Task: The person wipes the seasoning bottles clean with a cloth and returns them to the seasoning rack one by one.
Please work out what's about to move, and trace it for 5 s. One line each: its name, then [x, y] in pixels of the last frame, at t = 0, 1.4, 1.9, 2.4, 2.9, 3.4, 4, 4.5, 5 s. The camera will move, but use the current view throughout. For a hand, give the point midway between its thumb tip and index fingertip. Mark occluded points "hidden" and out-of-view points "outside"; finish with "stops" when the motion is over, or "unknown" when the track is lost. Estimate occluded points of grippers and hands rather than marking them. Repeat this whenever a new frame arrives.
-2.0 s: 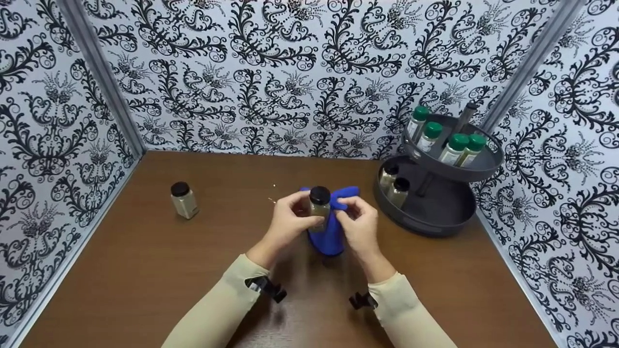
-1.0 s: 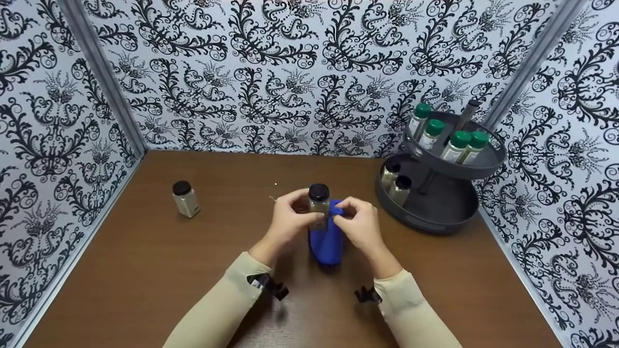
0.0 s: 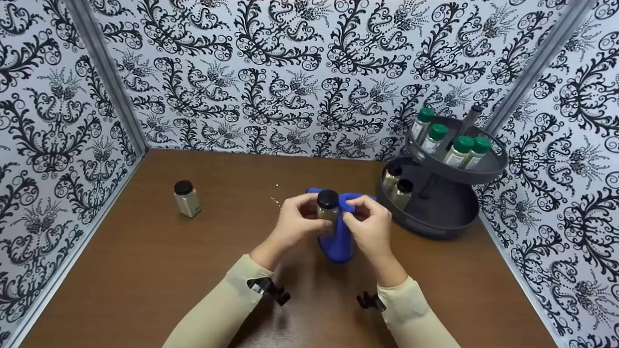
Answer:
black-capped glass seasoning bottle: [327, 212] [322, 204] [325, 207] [327, 212] [313, 198] [302, 207] [302, 214] stops
blue cleaning cloth: [338, 232] [326, 235] [331, 232] [339, 212] [317, 240] [350, 211] stops
left hand: [332, 214] [326, 206] [328, 210] [332, 214] [316, 201] [304, 208] [303, 216] [303, 213] [304, 210]
right hand: [345, 211] [337, 217] [343, 211] [346, 209] [332, 219] [371, 197] stops

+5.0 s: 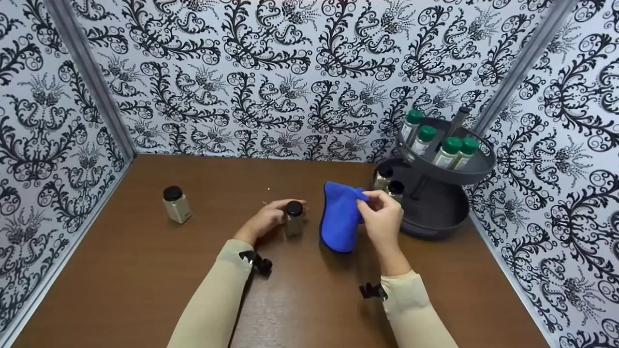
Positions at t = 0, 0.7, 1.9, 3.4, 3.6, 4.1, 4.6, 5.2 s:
black-capped glass seasoning bottle: [294, 218] [296, 220] [314, 212] [311, 203] [317, 212] [319, 214] [313, 205] [319, 214]
blue cleaning cloth: [339, 217] [338, 220] [324, 221] [311, 245] [325, 235] [326, 228] [308, 245] [326, 231]
left hand: [296, 214] [298, 223] [318, 214] [316, 207] [322, 214] [323, 215] [317, 207] [324, 216]
right hand: [362, 200] [358, 202] [332, 215] [327, 222] [336, 213] [337, 212] [326, 221] [336, 211]

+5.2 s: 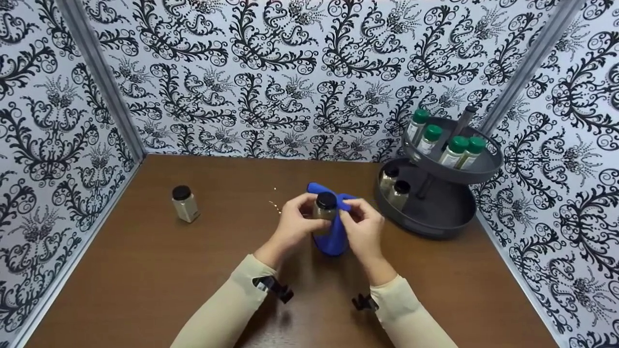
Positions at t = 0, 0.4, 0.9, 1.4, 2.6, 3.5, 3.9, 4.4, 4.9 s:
black-capped glass seasoning bottle: [325, 213] [318, 203] [327, 213] [321, 207] [308, 215] stops
blue cleaning cloth: [333, 230] [314, 244] [338, 224] [325, 236] [351, 217] [346, 220] [346, 220] [344, 222] [339, 225]
left hand: [330, 215] [323, 207] [331, 217] [327, 210] [309, 219] [307, 217] [307, 214] [306, 219] [309, 222]
right hand: [342, 210] [331, 220] [348, 207] [337, 217] [373, 199] [367, 201] [366, 200] [362, 202] [356, 205]

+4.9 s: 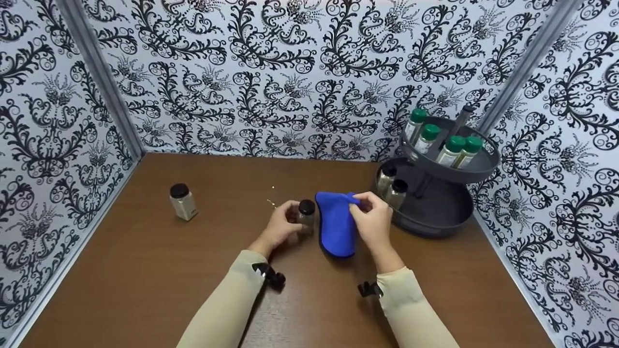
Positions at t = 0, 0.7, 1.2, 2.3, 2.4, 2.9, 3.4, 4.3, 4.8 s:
black-capped glass seasoning bottle: [306, 217] [323, 211] stops
blue cleaning cloth: [337, 223] [337, 214] [321, 238] [327, 236] [333, 229] [326, 225] [324, 237] [321, 238] [336, 214]
left hand: [307, 221] [324, 215] stops
right hand: [353, 204] [348, 204] [335, 217] [339, 212] [342, 209] [340, 210] [337, 214] [337, 215] [343, 207]

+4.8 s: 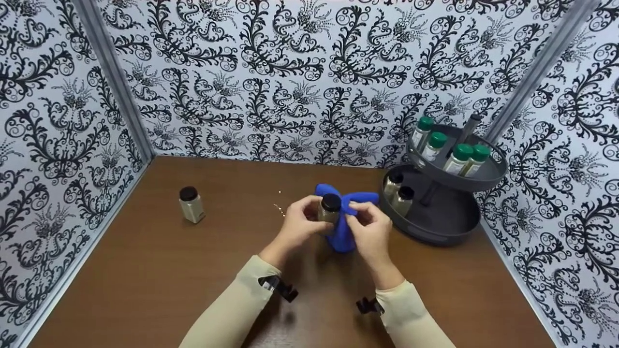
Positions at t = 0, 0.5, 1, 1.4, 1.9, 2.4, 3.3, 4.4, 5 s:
black-capped glass seasoning bottle: [329, 213] [324, 208] [313, 201] [317, 204] [322, 208] [318, 204] [315, 203] [321, 207] [318, 203]
blue cleaning cloth: [342, 220] [329, 232] [318, 240] [324, 236] [335, 231] [323, 241] [326, 238] [336, 230] [338, 228]
left hand: [332, 216] [327, 211] [317, 205] [320, 208] [324, 211] [319, 208] [318, 208] [322, 211] [317, 210]

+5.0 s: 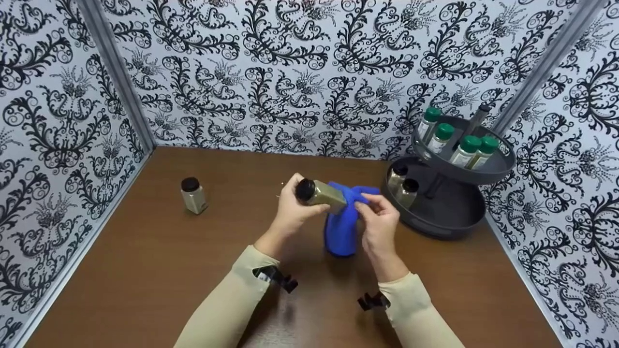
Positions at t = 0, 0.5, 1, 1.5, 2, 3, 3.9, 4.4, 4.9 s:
black-capped glass seasoning bottle: [321, 195] [320, 196] [323, 199] [319, 194] [319, 194] [283, 176] [312, 195] [367, 204] [403, 194]
blue cleaning cloth: [342, 220] [321, 232] [336, 221] [330, 228] [313, 234] [328, 248] [336, 243] stops
left hand: [321, 202] [321, 202] [324, 205] [318, 201] [318, 202] [285, 182] [321, 202] [371, 211] [406, 201]
right hand: [358, 203] [347, 209] [357, 203] [352, 205] [345, 211] [357, 230] [430, 224] [428, 225] [424, 225]

